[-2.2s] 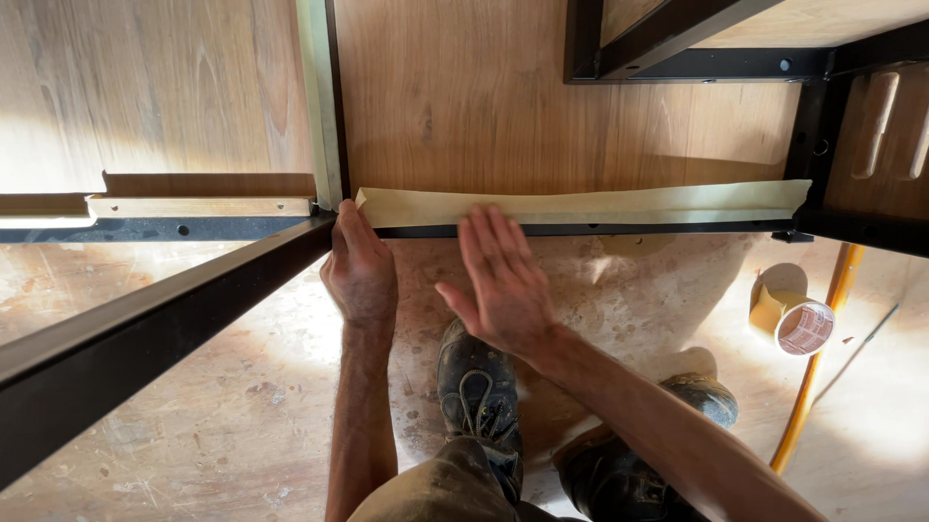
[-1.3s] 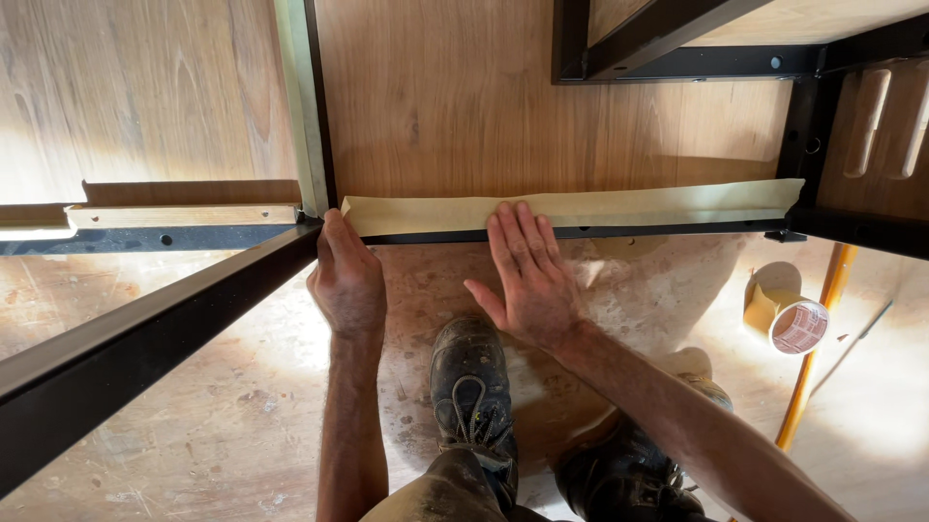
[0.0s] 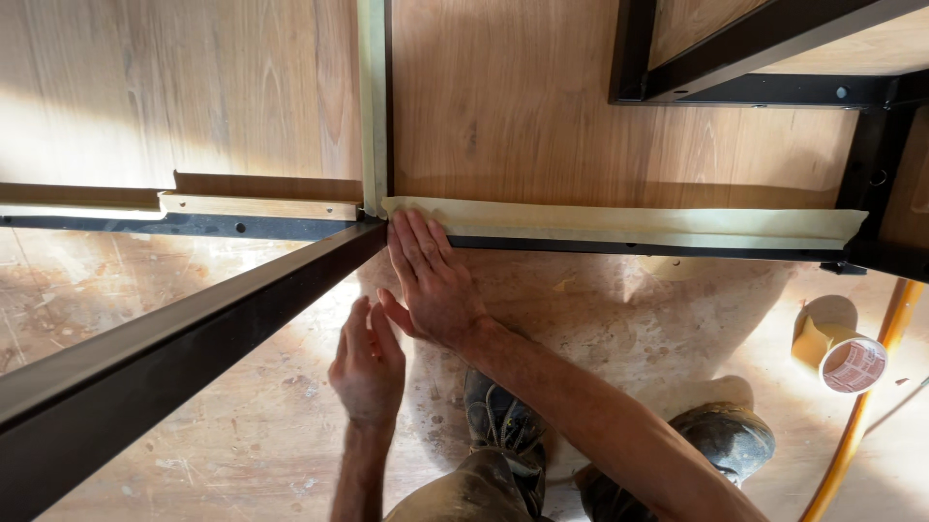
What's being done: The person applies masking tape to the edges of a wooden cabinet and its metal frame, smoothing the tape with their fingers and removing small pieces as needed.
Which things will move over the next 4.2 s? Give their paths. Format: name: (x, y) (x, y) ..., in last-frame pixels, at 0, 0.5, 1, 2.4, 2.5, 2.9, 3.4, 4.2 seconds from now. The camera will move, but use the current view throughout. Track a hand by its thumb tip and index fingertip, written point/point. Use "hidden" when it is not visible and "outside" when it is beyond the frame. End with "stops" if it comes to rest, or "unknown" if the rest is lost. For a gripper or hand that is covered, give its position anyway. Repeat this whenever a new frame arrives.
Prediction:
long masking tape strip: (621, 225) (618, 227) (621, 225) (633, 238) (642, 238) (594, 236) (600, 234) (614, 233)
left hand: (378, 315)/(367, 302) (420, 277)/(405, 226) (446, 240)/(442, 220) (599, 239)/(588, 233) (618, 244)/(605, 242) (703, 255)/(686, 240) (573, 248)/(526, 217) (510, 240)/(445, 233)
right hand: (376, 286)/(384, 227) (476, 271)/(471, 230) (458, 238)/(444, 224) (725, 231)/(739, 241) (755, 230)/(773, 243) (803, 232)/(816, 245) (786, 234)/(799, 231) (761, 245)/(776, 223)

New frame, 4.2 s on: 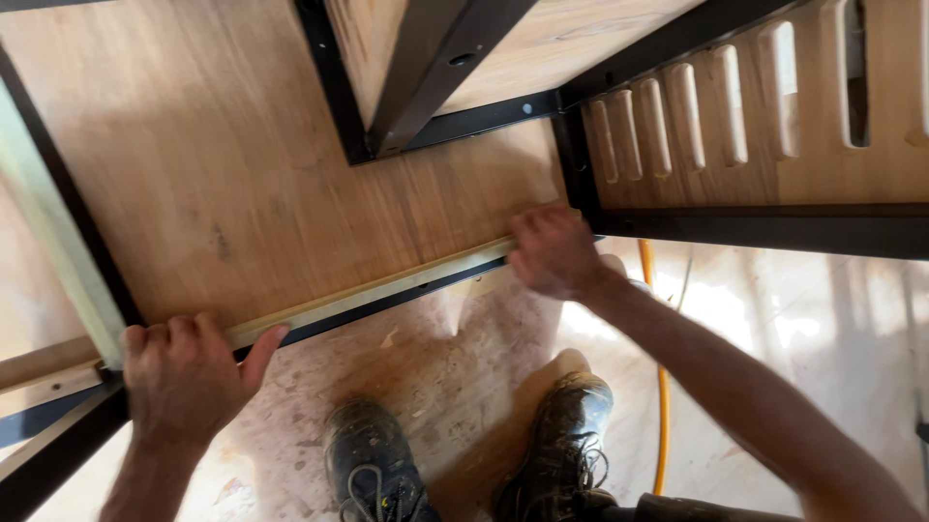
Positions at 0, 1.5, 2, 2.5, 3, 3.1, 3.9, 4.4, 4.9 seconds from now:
roll of masking tape: (636, 290) (636, 290) (636, 290) (636, 290) (636, 290) (616, 306) (607, 398) (602, 402) (607, 387)
long masking tape strip: (377, 291) (383, 294) (392, 289) (402, 297) (493, 312) stops
short masking tape strip: hidden hidden hidden hidden hidden hidden hidden (526, 381) (542, 354)
left hand: (288, 331)/(206, 355) (252, 422)/(193, 396) (276, 495)/(238, 470) (287, 345)/(215, 337) (294, 377)/(234, 339) (346, 393)/(307, 317) (591, 377)/(582, 402) (465, 338)/(463, 353) (494, 303)/(472, 322)
right hand: (515, 248)/(518, 225) (414, 324)/(422, 285) (175, 389)/(134, 359) (566, 242)/(548, 221) (618, 351)/(641, 319) (597, 343)/(617, 312) (621, 444)/(588, 424) (597, 421)/(581, 410) (600, 382)/(593, 394)

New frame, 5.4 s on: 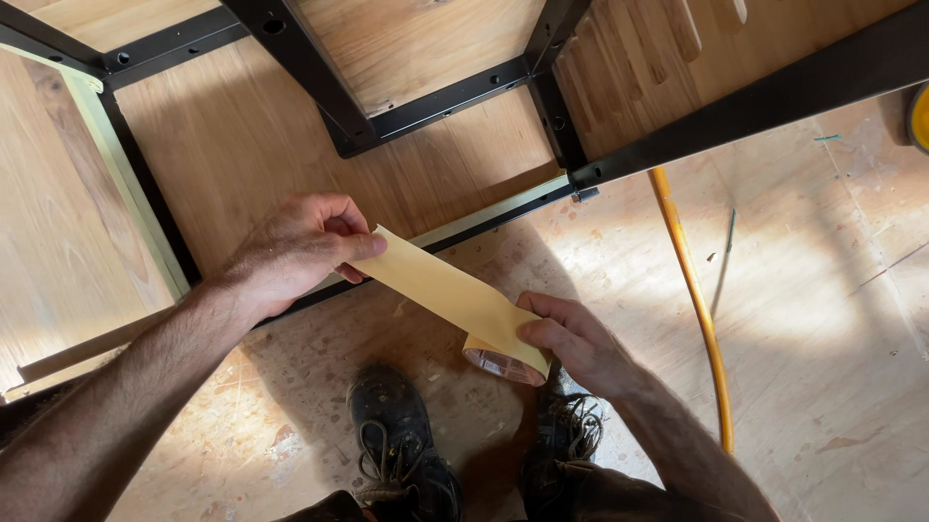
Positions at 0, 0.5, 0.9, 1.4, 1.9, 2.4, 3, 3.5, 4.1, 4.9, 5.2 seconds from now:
roll of masking tape: (507, 352) (533, 321) (555, 317) (585, 293) (604, 291) (584, 273) (551, 243) stops
short masking tape strip: (438, 286) (468, 262) (502, 259) (548, 247) (486, 170) (504, 199) (528, 163) (540, 136) (540, 117) (527, 94) (534, 98)
left hand: (381, 242)/(370, 243) (409, 226)/(400, 237) (451, 229)/(446, 239) (506, 217)/(493, 228) (419, 139)/(400, 152) (460, 137)/(463, 131) (490, 113)/(472, 102) (538, 109)/(534, 115) (540, 99)/(536, 107) (542, 107)/(543, 116) (537, 93)/(532, 102)
right hand: (512, 330)/(504, 347) (556, 285)/(552, 307) (585, 274)/(572, 297) (624, 249)/(608, 275) (575, 309)/(586, 312) (536, 244)/(539, 230) (565, 204)/(567, 198) (549, 207)/(575, 179) (529, 151)/(525, 129) (538, 133)/(531, 83) (529, 149)/(526, 96)

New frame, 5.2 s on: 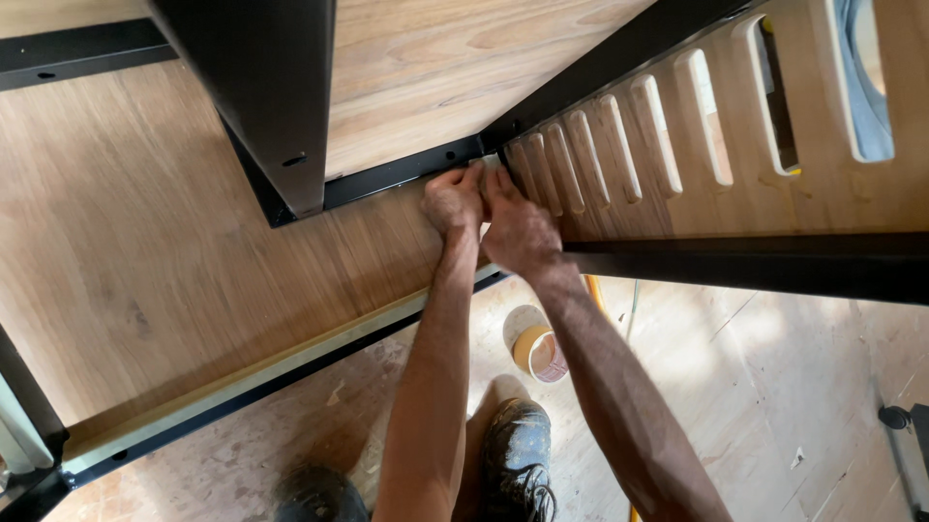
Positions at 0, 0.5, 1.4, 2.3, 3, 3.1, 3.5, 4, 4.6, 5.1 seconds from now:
short masking tape strip: (488, 174) (503, 196) (507, 216) (496, 218) (505, 227) (506, 226) stops
left hand: (485, 165)/(478, 172) (472, 172)/(476, 177) (494, 213)/(496, 222) (475, 176)/(468, 175) (490, 175)/(476, 173) (492, 178)/(477, 166) (479, 174)/(482, 170) (486, 166)/(481, 166) (482, 158)/(475, 163) (481, 162)/(452, 153)
right hand: (492, 231)/(486, 175) (493, 280)/(491, 220) (519, 264)/(524, 272) (515, 266)/(508, 282) (533, 279)/(529, 282) (532, 282)/(528, 285) (531, 277)/(529, 279) (524, 266)/(520, 271) (526, 266)/(519, 272) (526, 262)/(520, 280)

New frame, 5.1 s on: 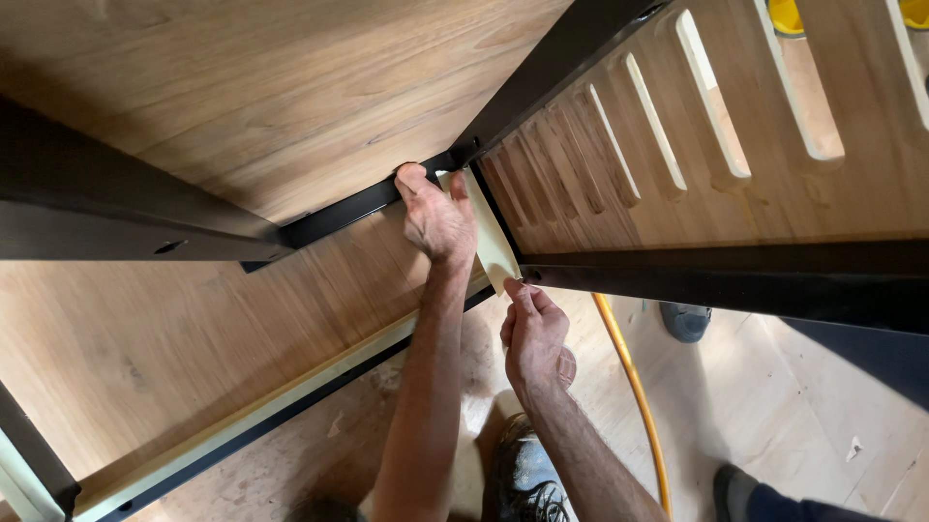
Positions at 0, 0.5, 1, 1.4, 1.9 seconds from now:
left hand: (459, 179)/(426, 174) (466, 187)/(465, 197) (451, 192)/(456, 201) (458, 213)/(459, 198) (471, 192)/(466, 179)

